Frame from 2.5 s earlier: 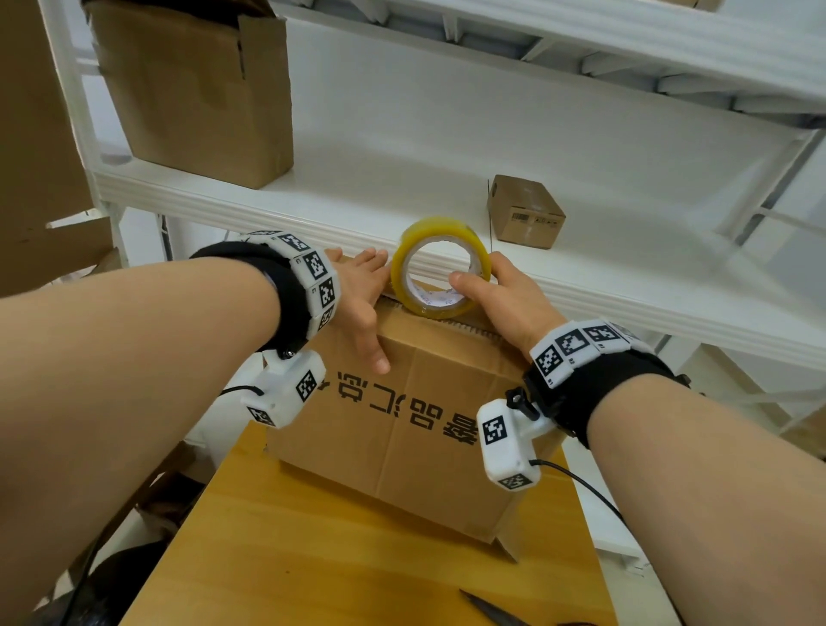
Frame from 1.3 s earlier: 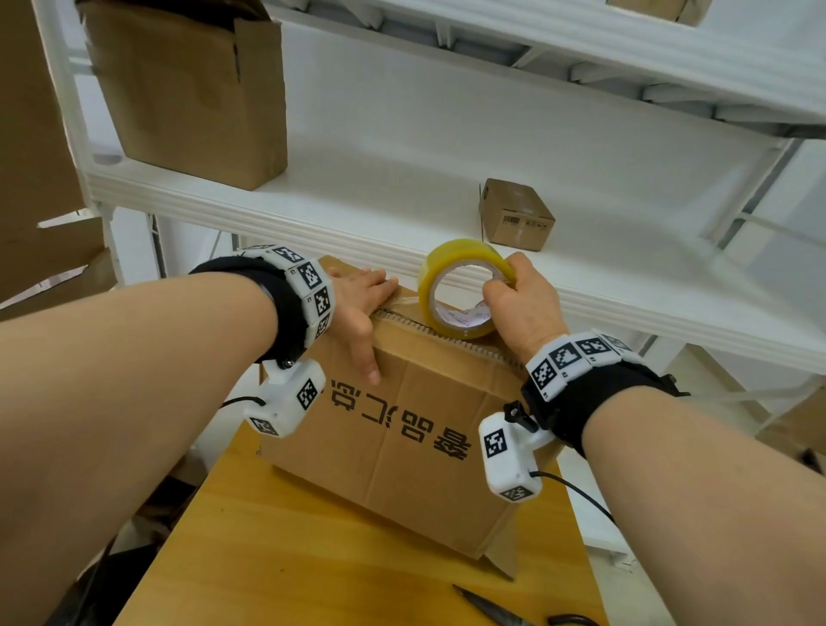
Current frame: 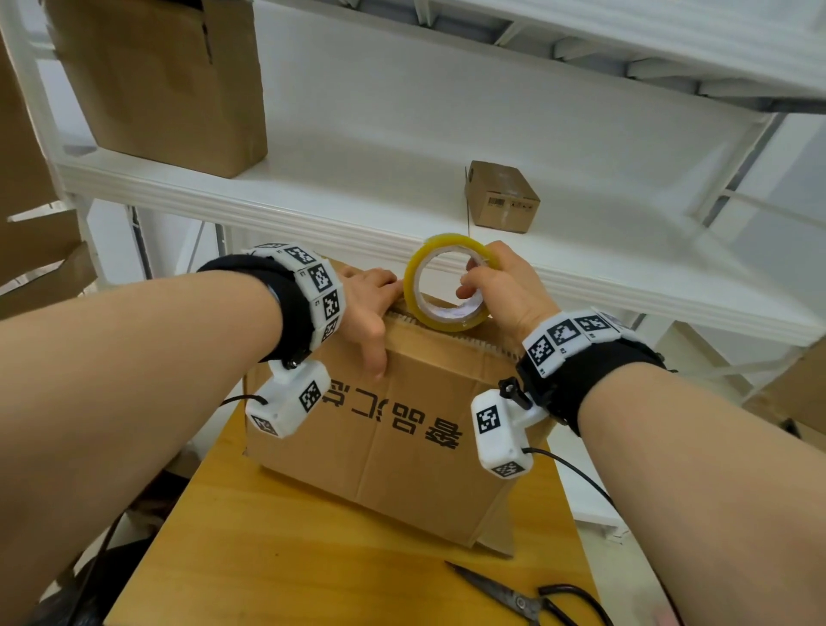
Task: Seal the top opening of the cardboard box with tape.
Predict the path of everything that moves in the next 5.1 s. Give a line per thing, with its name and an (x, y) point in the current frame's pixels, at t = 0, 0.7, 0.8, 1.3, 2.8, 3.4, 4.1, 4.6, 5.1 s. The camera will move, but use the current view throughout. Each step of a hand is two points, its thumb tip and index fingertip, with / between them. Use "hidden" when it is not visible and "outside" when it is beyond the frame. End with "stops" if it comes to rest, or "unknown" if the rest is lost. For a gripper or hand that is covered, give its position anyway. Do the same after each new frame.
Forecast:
cardboard box with printed characters: (385, 416) (376, 402) (375, 401) (374, 399) (374, 398) (378, 404) (383, 403) stops
yellowish tape roll: (450, 283) (486, 277) (485, 277) (485, 277) (520, 275) (523, 285) (560, 297) (584, 323) (576, 372)
left hand: (382, 374)/(406, 288) (369, 358)/(390, 262) (368, 359)/(388, 264) (368, 364)/(384, 267) (401, 378)/(404, 271) (421, 380)/(425, 281) (428, 383)/(434, 278) stops
right hand: (465, 279)/(467, 272) (514, 261)/(497, 218) (517, 264)/(519, 224) (495, 262)/(494, 256) (533, 269)/(532, 285) (535, 280)/(539, 290) (599, 286)/(600, 285) (634, 322)/(628, 301) (620, 371)/(611, 344)

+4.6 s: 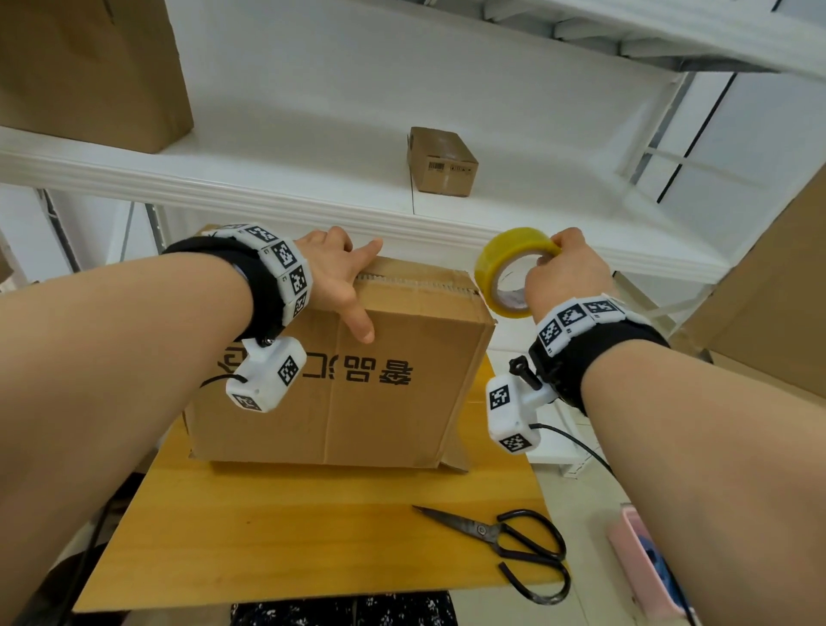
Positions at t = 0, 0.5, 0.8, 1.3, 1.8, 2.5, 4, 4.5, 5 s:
cardboard box with printed characters: (338, 361) (336, 360) (334, 365) (340, 359) (318, 364) (356, 356) (323, 372) (317, 361) (295, 323)
yellowish tape roll: (518, 272) (516, 320) (508, 336) (510, 332) (486, 333) (469, 379) (399, 398) (396, 396) (379, 402)
left hand: (379, 340)/(379, 242) (375, 340)/(373, 241) (377, 346)/(375, 248) (404, 335)/(387, 246) (396, 360)/(422, 260) (344, 353)/(446, 272) (278, 323)/(346, 249) (280, 317)/(270, 323) (304, 278)/(294, 301)
right hand: (559, 267)/(554, 249) (552, 314)/(544, 291) (530, 332)/(525, 314) (532, 327)/(531, 314) (478, 344)/(498, 308) (441, 341)/(438, 349) (366, 353)/(386, 349) (361, 342)/(389, 351) (350, 363)/(367, 339)

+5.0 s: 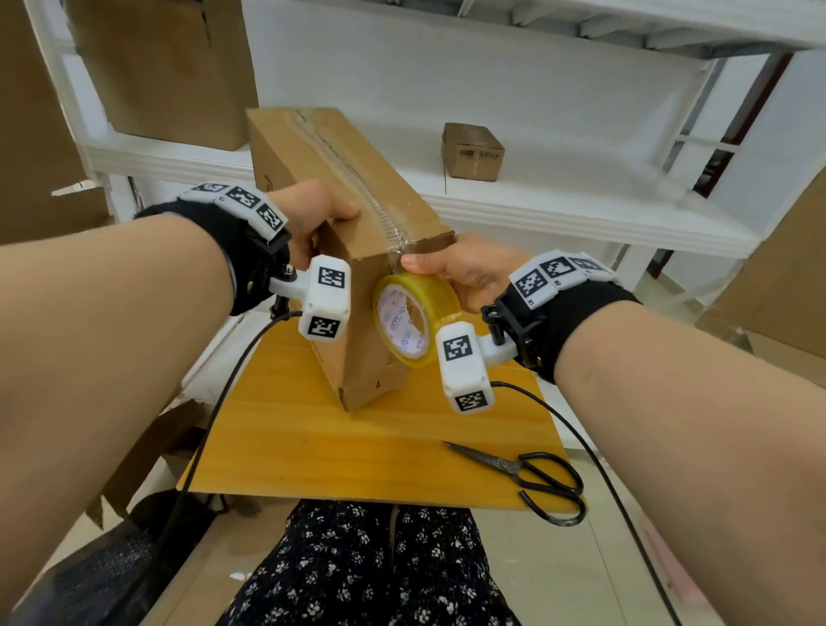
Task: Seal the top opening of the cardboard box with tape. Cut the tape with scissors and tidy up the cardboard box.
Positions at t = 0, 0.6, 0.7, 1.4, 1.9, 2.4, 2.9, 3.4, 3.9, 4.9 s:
cardboard box with printed characters: (351, 252) (398, 263) (399, 262) (352, 270) (353, 279) (369, 301) (396, 306) (399, 308) (400, 309) (398, 258)
yellowish tape roll: (414, 319) (474, 372) (472, 366) (418, 310) (415, 306) (412, 315) (384, 318) stops
left hand: (359, 217)/(351, 237) (412, 265)/(397, 273) (415, 262)/(397, 272) (319, 252)/(319, 285) (416, 236)/(401, 218) (393, 264)/(405, 214) (394, 255)/(403, 219) (404, 270)/(379, 211) (411, 202)/(398, 173) (519, 376)/(525, 376)
right hand: (393, 274)/(405, 272) (461, 315)/(487, 316) (459, 310)/(484, 314) (404, 259)/(413, 277) (392, 259)/(402, 268) (398, 262)/(410, 269) (409, 265)/(439, 283) (469, 239)/(452, 300) (499, 280)/(480, 328) (551, 477)/(564, 491)

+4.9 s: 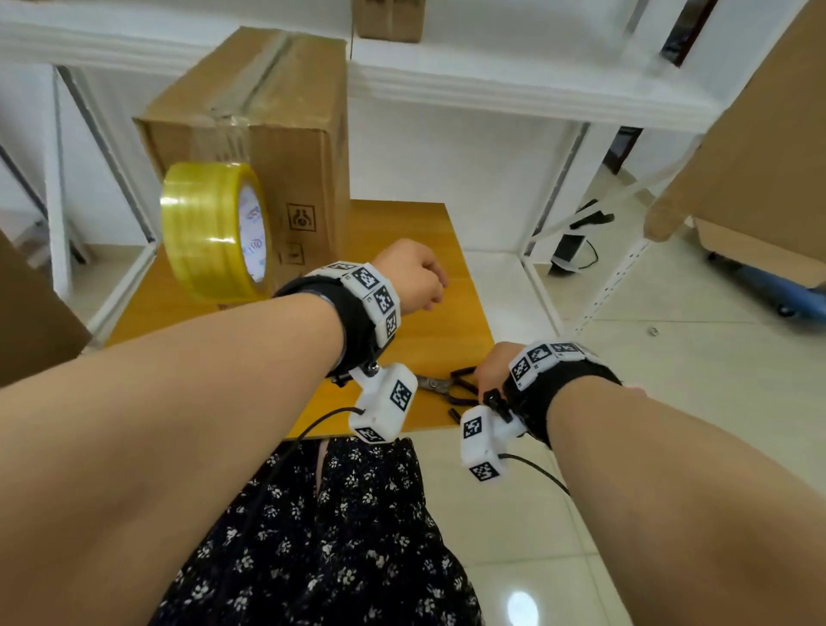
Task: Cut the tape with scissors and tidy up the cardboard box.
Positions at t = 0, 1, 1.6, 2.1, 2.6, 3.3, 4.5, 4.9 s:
cardboard box with printed characters: (265, 148) (265, 148) (277, 211) (260, 214) (262, 208) (260, 203) (295, 207) (291, 206)
yellowish tape roll: (216, 232) (216, 232) (216, 232) (218, 242) (219, 250) (233, 275) (294, 290) (275, 299)
black metal scissors: (445, 386) (495, 238) outside (193, 27) (191, 57) (196, 68) (249, 132) (246, 115)
left hand: (437, 289)/(445, 288) (439, 214)/(453, 210) (172, 80)/(170, 120) unknown
right hand: (483, 392)/(496, 404) (452, 274)/(476, 273) (254, 56)/(268, 47) (205, 105)/(218, 85) (219, 130)/(227, 104) (233, 127)/(243, 81) (264, 189)/(291, 115) (246, 180)/(288, 105)

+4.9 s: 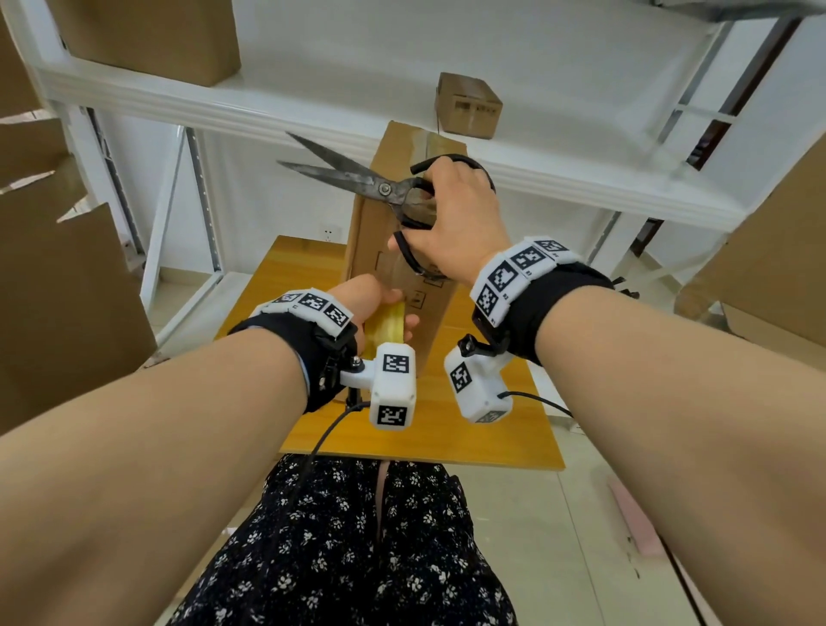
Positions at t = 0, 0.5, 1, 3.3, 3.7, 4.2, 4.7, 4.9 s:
cardboard box with printed characters: (407, 258) (402, 248) (402, 248) (384, 272) (381, 273) (387, 268) stops
yellowish tape roll: (385, 328) (380, 326) (372, 331) hidden (275, 133) (273, 170) (274, 213) (268, 216)
black metal scissors: (394, 192) (437, 230) (503, 315) (387, 139) (397, 163) (398, 205) (416, 197) (418, 187)
left hand: (397, 301)/(400, 307) (396, 281)/(389, 299) (397, 285)/(387, 307) (278, 198)/(270, 210) (347, 141)/(330, 155) (374, 210)/(323, 171) (374, 264)/(334, 200) (336, 242)/(312, 195)
right hand: (388, 237)/(425, 188) (428, 273)/(461, 252) (501, 335)/(501, 348) (379, 179)/(422, 154) (376, 206)/(428, 170) (383, 274)/(434, 209) (390, 262)/(449, 208) (383, 239)/(450, 195)

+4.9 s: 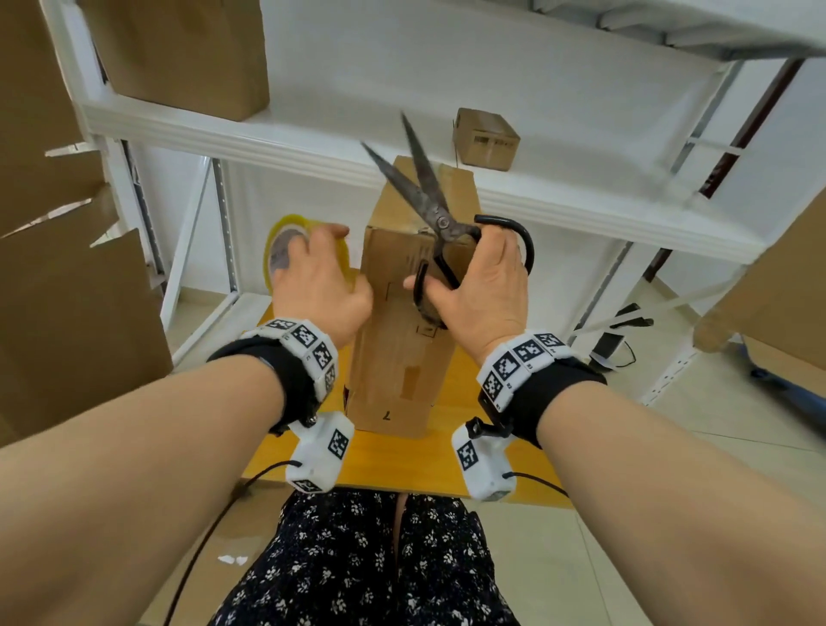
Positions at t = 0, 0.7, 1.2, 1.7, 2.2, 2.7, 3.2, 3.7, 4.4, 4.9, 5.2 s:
cardboard box with printed characters: (407, 299) (408, 317) stops
yellowish tape roll: (302, 254) (418, 100) (457, 105) (442, 119) (466, 116) (445, 121) (438, 120) (425, 84) (447, 131) (465, 171) (467, 172)
black metal scissors: (445, 226) (492, 49) (518, 41) (521, 27) outside outside outside outside (492, 70) (540, 131) (537, 128)
left hand: (364, 278)/(342, 232) (426, 18)/(447, 26) (467, 42)/(470, 50) (452, 51)/(469, 52) (483, 55)/(483, 47) (481, 79)/(468, 90) (470, 48)/(474, 49) (400, 7)/(418, 15) (433, 74)/(435, 90) (430, 147)/(437, 150) (421, 160)/(442, 162)
right hand: (410, 276)/(476, 234) (434, 103)/(452, 102) (463, 92)/(479, 97) (475, 74)/(495, 72) (475, 46)/(501, 27) (471, 40)/(501, 17) (475, 30)/(498, 10) (466, 45)/(493, 41) (443, 108)/(451, 119) (505, 135)/(491, 153) (504, 131)/(497, 151)

